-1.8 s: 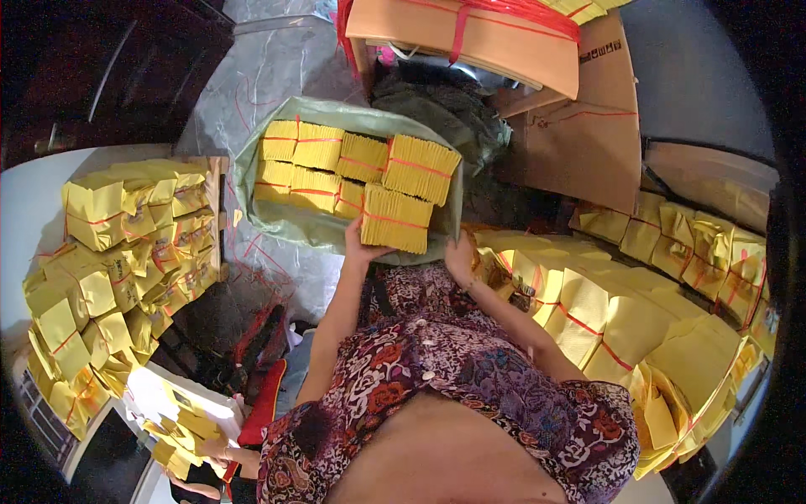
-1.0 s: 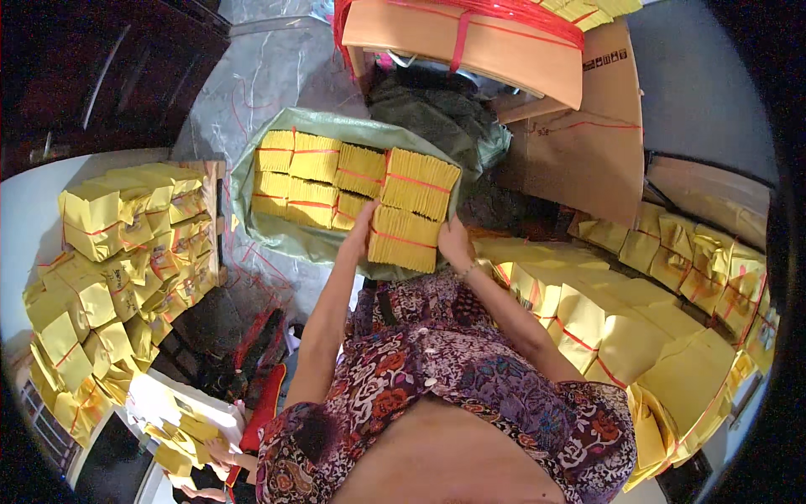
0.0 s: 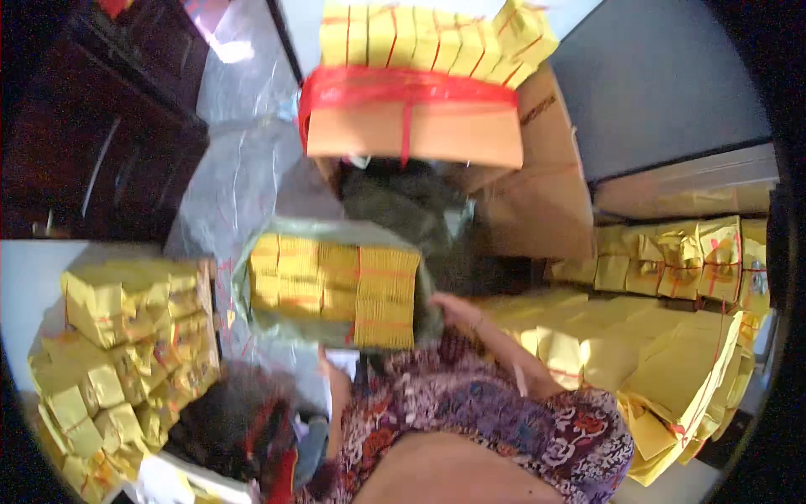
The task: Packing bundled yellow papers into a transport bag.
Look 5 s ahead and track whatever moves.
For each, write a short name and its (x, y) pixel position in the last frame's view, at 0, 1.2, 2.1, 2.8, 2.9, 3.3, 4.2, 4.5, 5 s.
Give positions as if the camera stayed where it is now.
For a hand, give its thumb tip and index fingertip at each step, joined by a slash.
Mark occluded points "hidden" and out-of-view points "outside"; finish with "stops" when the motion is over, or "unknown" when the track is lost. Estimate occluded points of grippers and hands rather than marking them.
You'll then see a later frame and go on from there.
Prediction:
yellow paper bundle tied with red string: (525, 33) (525, 33) (539, 23) (536, 23) (540, 29) (532, 36) (307, 285) (315, 277) (332, 270)
left hand: (332, 344)/(319, 334) (321, 358)/(308, 365) (337, 332)/(316, 328) (344, 320)/(326, 315) (346, 319)/(328, 313) (355, 318)/(337, 311) (343, 317)/(332, 312) (311, 308)/(316, 303) (330, 283)/(340, 278)
right hand: (433, 297)/(428, 302) (488, 152)/(488, 157) (546, 28)/(537, 60) (543, 34)/(528, 39) (545, 41)/(529, 46) (550, 50)/(536, 49) (337, 277)/(309, 222) (348, 272)/(296, 273) (366, 264)/(316, 274)

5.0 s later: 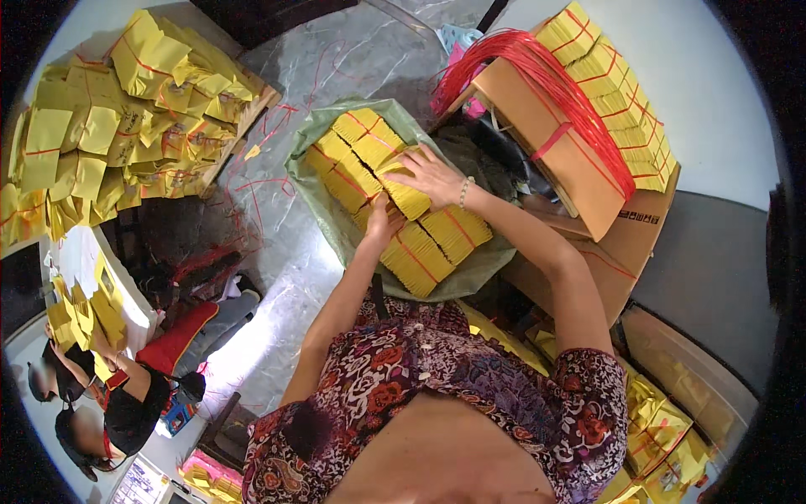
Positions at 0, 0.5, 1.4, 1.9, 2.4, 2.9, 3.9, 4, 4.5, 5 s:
yellow paper bundle tied with red string: (646, 168) (646, 168) (664, 173) (665, 167) (662, 168) (671, 174) (437, 221) (433, 223) (373, 230) (371, 222)
left hand: (386, 191)/(393, 194) (386, 197)/(392, 200) (369, 217)/(354, 203) (375, 219)/(359, 204) (375, 221)/(361, 207) (381, 224)/(367, 210) (433, 224)/(399, 209) (429, 221)/(401, 207) (337, 221)/(378, 212) (340, 207)/(376, 204)
right hand: (435, 202)/(389, 174) (414, 207)/(396, 183) (649, 184)/(646, 183) (661, 170)/(662, 181) (660, 169)/(657, 175) (682, 182)/(678, 190) (464, 226)/(469, 228) (459, 226)/(464, 224) (398, 234)/(409, 203) (384, 216)/(397, 193)

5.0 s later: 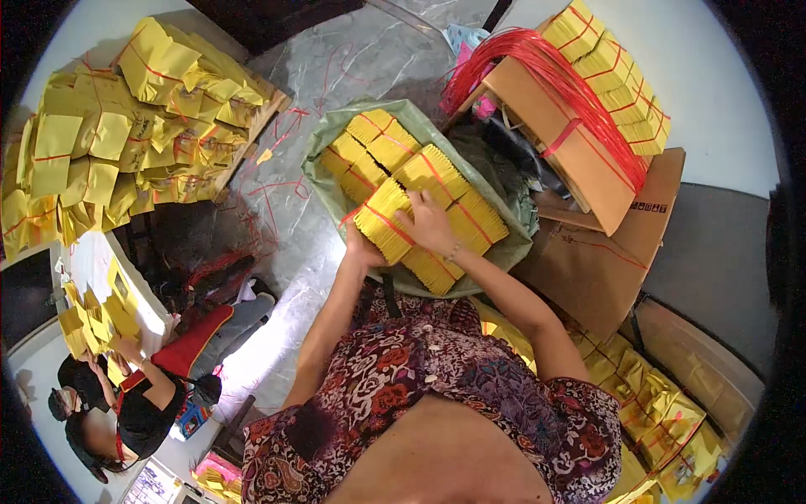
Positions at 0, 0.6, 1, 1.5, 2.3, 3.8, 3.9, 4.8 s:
left hand: (356, 207)/(392, 203) (366, 204)/(398, 201) (368, 208)/(398, 203) (352, 220)/(364, 213) (426, 223)/(419, 212) (431, 218)/(425, 211) stops
right hand: (400, 213)/(412, 191) (414, 220)/(418, 201) (421, 227)/(429, 196) (517, 166)/(520, 160) (640, 136)/(635, 144) (646, 155)/(630, 154) (647, 158)/(629, 154) (655, 144)/(659, 163)

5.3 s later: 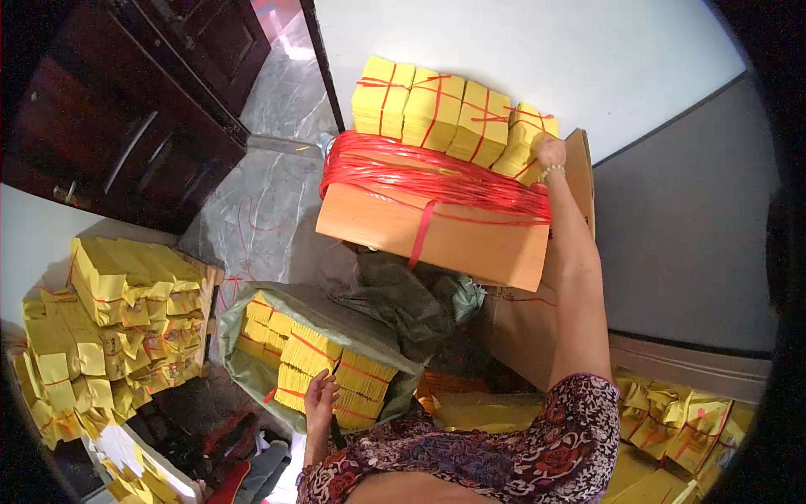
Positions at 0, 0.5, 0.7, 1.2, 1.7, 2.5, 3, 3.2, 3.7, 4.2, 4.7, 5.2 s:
yellow paper bundle tied with red string: (528, 144) (531, 174) (446, 263) (266, 440) (251, 444) (182, 409) (201, 370) (207, 355) (202, 338) (206, 331) (210, 319) (215, 312)
green woven sack: (316, 358) (316, 358) (316, 358) (316, 358) (316, 358) (328, 353) (339, 344) (343, 343) (328, 345) (323, 345) (330, 339) (316, 349)
left hand: (331, 384)/(327, 371) (343, 369)/(341, 355) (352, 365)/(352, 347) (303, 389)/(335, 373) (273, 375)/(313, 364) (233, 352)/(229, 348) (225, 312)/(221, 311) (231, 306)/(231, 311) (229, 299)/(236, 299) (221, 296)/(220, 289) (245, 331)/(241, 328) (224, 353)/(218, 349)
right hand: (545, 135)/(543, 146) (567, 150)/(574, 153) (523, 201)/(529, 203) (324, 374)/(331, 368) (349, 421)/(298, 382) (283, 369)/(224, 341) (273, 353)/(232, 333) (277, 338)/(234, 324) (266, 319)/(226, 307) (269, 314)/(223, 298) (264, 305)/(225, 296) (257, 308)/(232, 301)

